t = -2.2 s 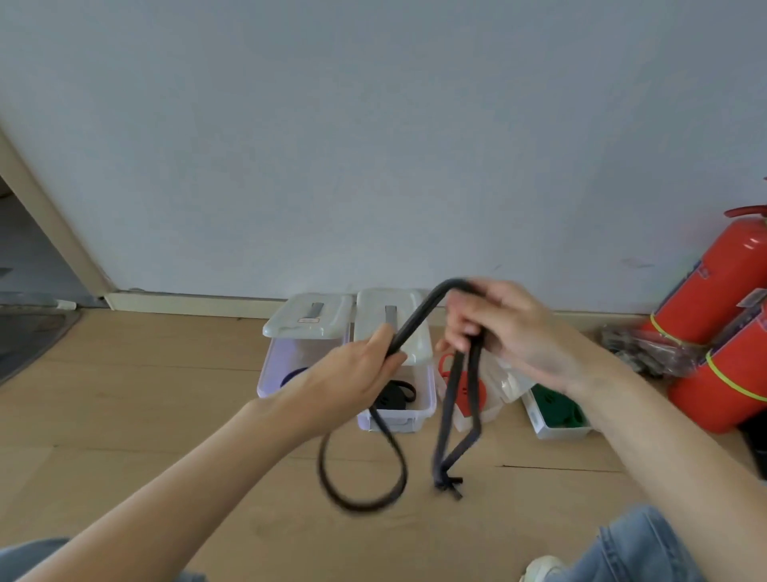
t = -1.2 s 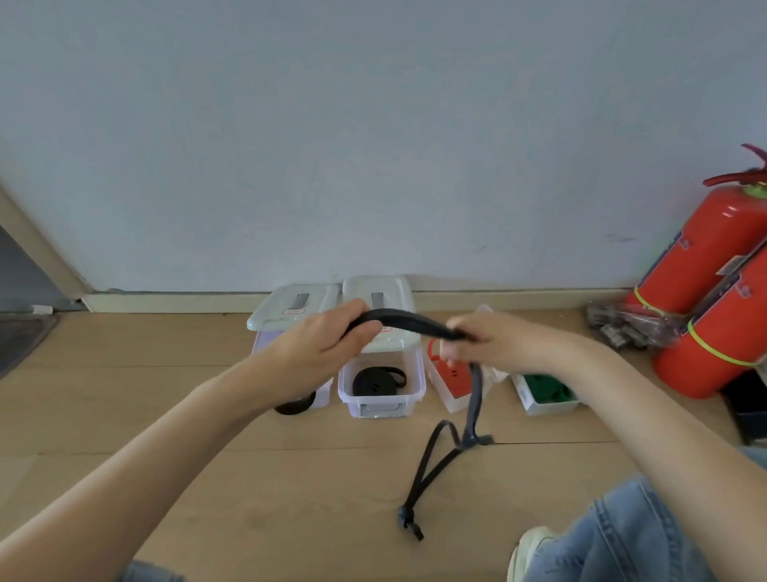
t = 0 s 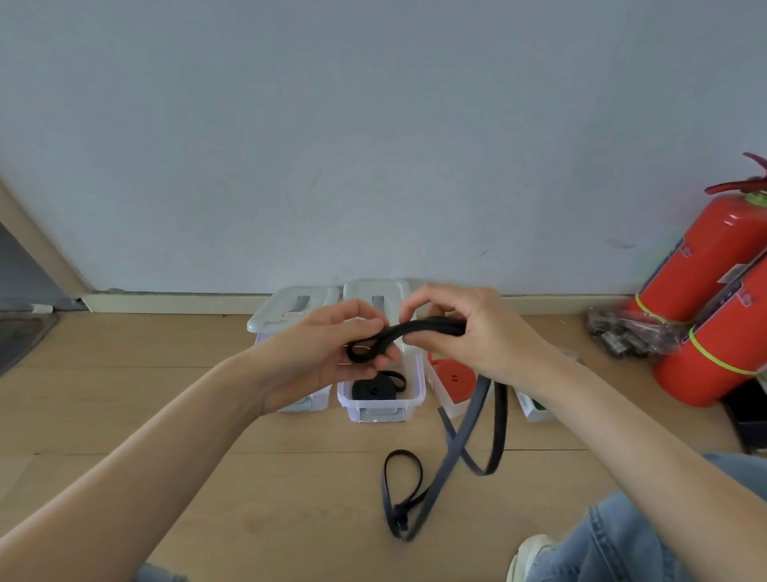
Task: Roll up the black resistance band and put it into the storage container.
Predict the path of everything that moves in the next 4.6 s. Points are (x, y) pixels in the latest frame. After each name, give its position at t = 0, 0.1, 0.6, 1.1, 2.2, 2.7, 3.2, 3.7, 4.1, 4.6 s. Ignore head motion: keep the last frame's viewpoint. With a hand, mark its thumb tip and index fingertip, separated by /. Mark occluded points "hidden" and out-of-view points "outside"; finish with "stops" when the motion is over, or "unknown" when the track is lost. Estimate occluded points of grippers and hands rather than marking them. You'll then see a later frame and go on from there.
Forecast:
black resistance band with knot: (419, 328) (418, 329) (412, 321) (399, 348) (382, 324) (370, 296) (380, 352) (379, 315) (390, 349) (371, 303)
left hand: (385, 327)/(391, 338) (384, 337)/(392, 346) (389, 346)/(401, 347) (377, 376)/(387, 370) (382, 332)/(380, 325) (373, 307)/(368, 308) (382, 356)/(380, 366) (371, 315)/(378, 319) (384, 356)/(389, 353) (362, 309)/(368, 309)
right hand: (400, 335)/(399, 325) (401, 336)/(402, 328) (392, 321)/(395, 311) (389, 362)/(386, 341) (387, 332)/(393, 311) (383, 318)/(391, 302) (386, 346)/(369, 332) (386, 327)/(401, 310) (388, 337)/(368, 325) (390, 321)/(402, 306)

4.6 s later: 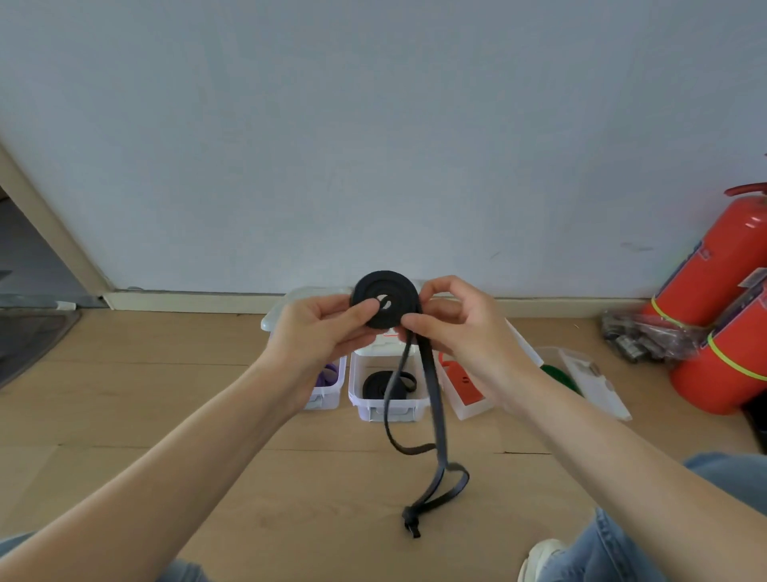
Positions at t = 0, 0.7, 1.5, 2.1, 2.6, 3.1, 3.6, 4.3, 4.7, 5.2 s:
black resistance band with knot: (385, 300) (370, 278) (369, 297) (385, 295) (377, 339) (367, 307) (369, 346) (362, 340) (349, 333) (356, 323)
left hand: (375, 306)/(381, 306) (357, 283)/(367, 274) (349, 275)/(358, 276) (365, 288)/(368, 282) (381, 292)/(390, 322) (354, 260)/(371, 288) (391, 289)/(387, 317) (388, 278)/(383, 307) (378, 285)/(380, 302) (377, 276)/(380, 285)
right hand: (403, 318)/(415, 303) (403, 313)/(412, 295) (418, 306)/(419, 295) (409, 314)/(420, 300) (401, 313)/(386, 297) (392, 319)/(402, 305) (393, 326)/(395, 305) (387, 346)/(392, 318) (406, 311)/(400, 304) (398, 311)/(398, 306)

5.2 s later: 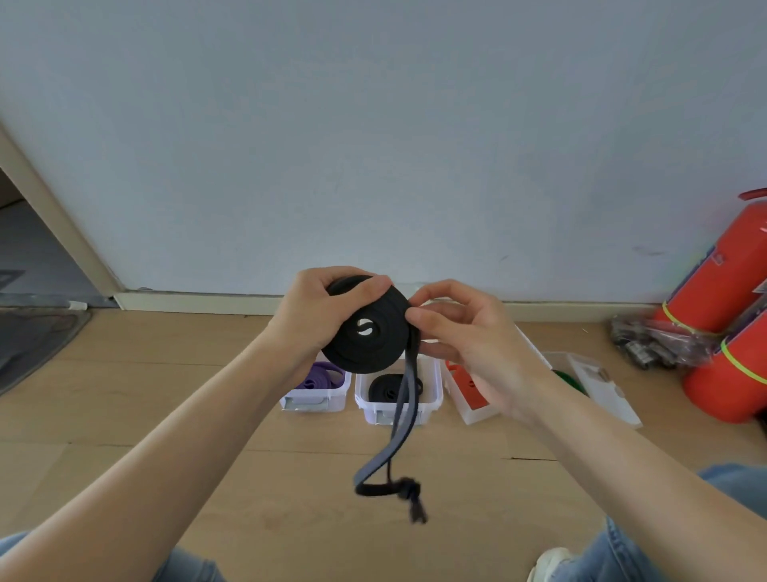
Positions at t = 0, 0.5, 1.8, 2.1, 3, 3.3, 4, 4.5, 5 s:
black resistance band with knot: (366, 326) (365, 327) (366, 306) (383, 326) (397, 350) (399, 352) (364, 316) (381, 334) (377, 372)
left hand: (387, 279)/(389, 288) (386, 291)/(386, 302) (351, 266)/(362, 274) (390, 284)/(394, 293) (397, 315)/(399, 318) (401, 307)/(401, 324) (355, 261)/(364, 298) (376, 273)/(386, 307) (398, 305)/(401, 339)
right hand: (407, 314)/(408, 310) (408, 313)/(412, 315) (394, 322)/(412, 306) (416, 311)/(406, 291) (417, 318)/(408, 300) (414, 332)/(410, 304) (405, 317)/(405, 299) (414, 317)/(403, 293) (406, 341)/(396, 325)

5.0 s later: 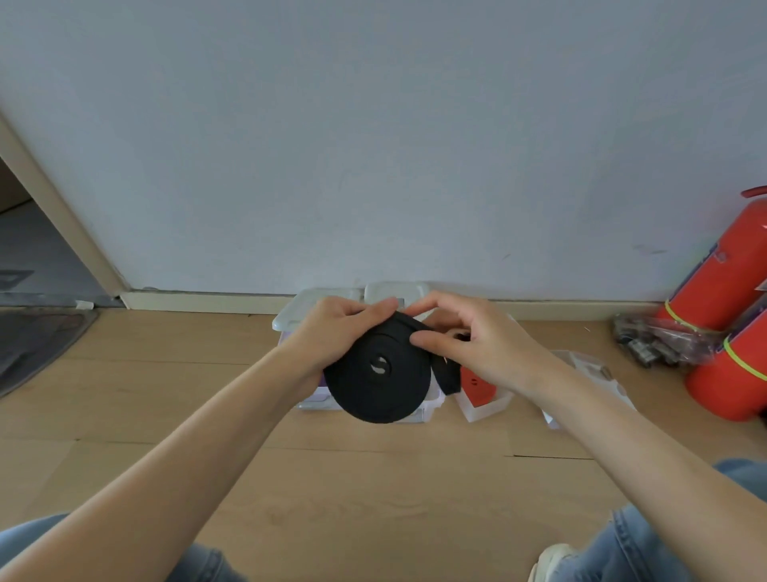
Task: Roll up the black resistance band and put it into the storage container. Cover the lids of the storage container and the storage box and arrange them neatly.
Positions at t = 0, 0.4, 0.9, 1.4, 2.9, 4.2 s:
black resistance band with knot: (379, 366) (376, 346) (404, 333) (400, 318) (391, 402) (381, 394)
left hand: (399, 300)/(403, 334) (379, 282)/(385, 313) (411, 289)/(409, 305) (393, 286)/(393, 298) (367, 408)/(367, 383) (262, 301)/(258, 299)
right hand: (408, 336)/(398, 320) (421, 345)/(409, 325) (450, 325)/(441, 313) (408, 313)/(415, 296) (411, 403)/(414, 400) (337, 311)/(350, 298)

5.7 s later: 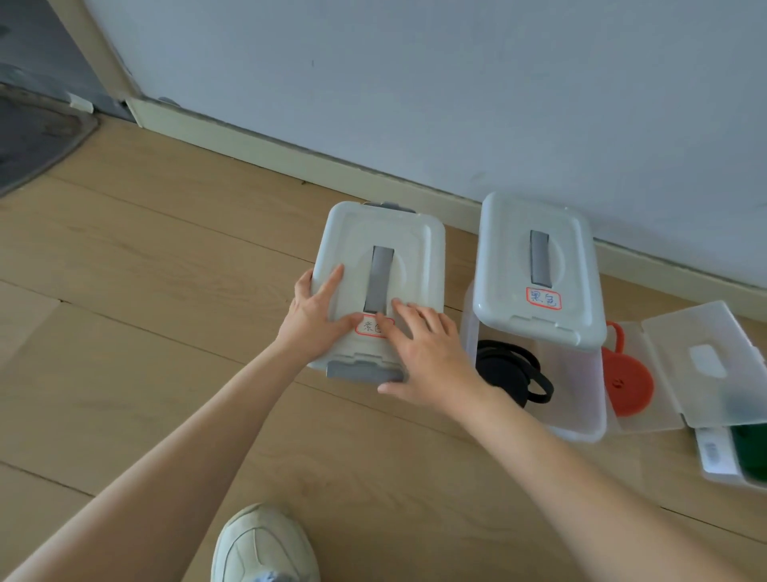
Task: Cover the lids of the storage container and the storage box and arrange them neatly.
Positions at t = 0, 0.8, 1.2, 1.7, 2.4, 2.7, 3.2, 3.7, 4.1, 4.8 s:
clear storage container with purple band: (369, 342) (369, 342) (369, 342) (369, 342) (369, 342) (369, 342) (369, 342) (369, 342) (366, 320) (440, 272)
clear storage container with black bands: (536, 378) (536, 378) (536, 378) (536, 378) (536, 378) (536, 378) (536, 378) (536, 378) (519, 361) (610, 275)
grey lid labelled purple: (378, 284) (372, 289) (372, 290) (376, 289) (376, 289) (376, 289) (376, 289) (376, 289) (375, 289) (455, 233)
grey lid labelled black: (539, 268) (539, 268) (539, 268) (539, 266) (537, 327) (537, 326) (532, 329) (519, 333) (523, 329) (624, 229)
left hand: (360, 312)/(337, 262) (392, 288)/(376, 245) (391, 287)/(377, 245) (517, 268)/(487, 240) (486, 344)/(474, 298) (488, 361)/(477, 308) (521, 310)/(513, 271) (536, 306)/(525, 271) (442, 331)/(418, 281) (488, 239)/(483, 237)
right hand: (371, 383)/(374, 304) (379, 226)/(398, 202) (383, 225)/(396, 204) (565, 283)/(591, 261) (545, 360)/(577, 303) (525, 421)/(530, 343) (551, 298)/(556, 275) (532, 256)/(539, 244) (564, 370)/(572, 364) (706, 269)/(696, 275)

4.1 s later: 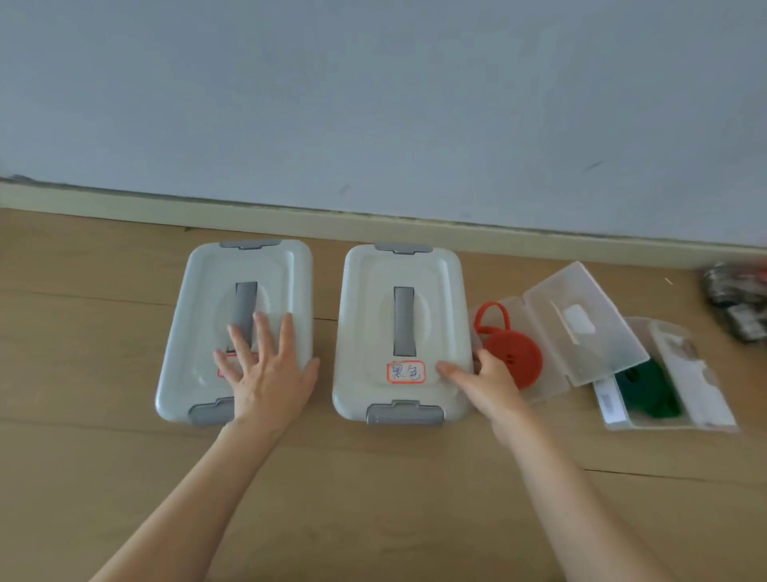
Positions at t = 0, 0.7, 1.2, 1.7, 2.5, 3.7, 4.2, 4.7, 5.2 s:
clear storage container with purple band: (237, 360) (316, 292) (315, 311) stops
clear storage container with black bands: (403, 362) (451, 265) (313, 255) (303, 249) stops
grey lid labelled purple: (240, 326) (316, 253) (312, 305) stops
grey lid labelled black: (403, 330) (450, 218) (312, 190) (305, 188) stops
small translucent hinged box with red band: (545, 340) (545, 340) (545, 340) (550, 347) (494, 354) (477, 369) (476, 365) (474, 367) (407, 272)
left hand: (313, 353)/(281, 309) (339, 254)/(343, 251) (239, 243)/(245, 251) (426, 334)/(420, 321) (461, 376)/(441, 355) (434, 333)/(443, 331) (449, 356)/(433, 349) (473, 383)/(446, 380) (410, 331)/(397, 309)
right hand: (435, 364)/(449, 355) (509, 246)/(507, 252) (367, 207)/(374, 222) (541, 348)/(541, 356) (587, 346)/(584, 316) (519, 363)/(516, 328) (505, 422)/(491, 360) (502, 399)/(525, 356) (433, 318)/(436, 289)

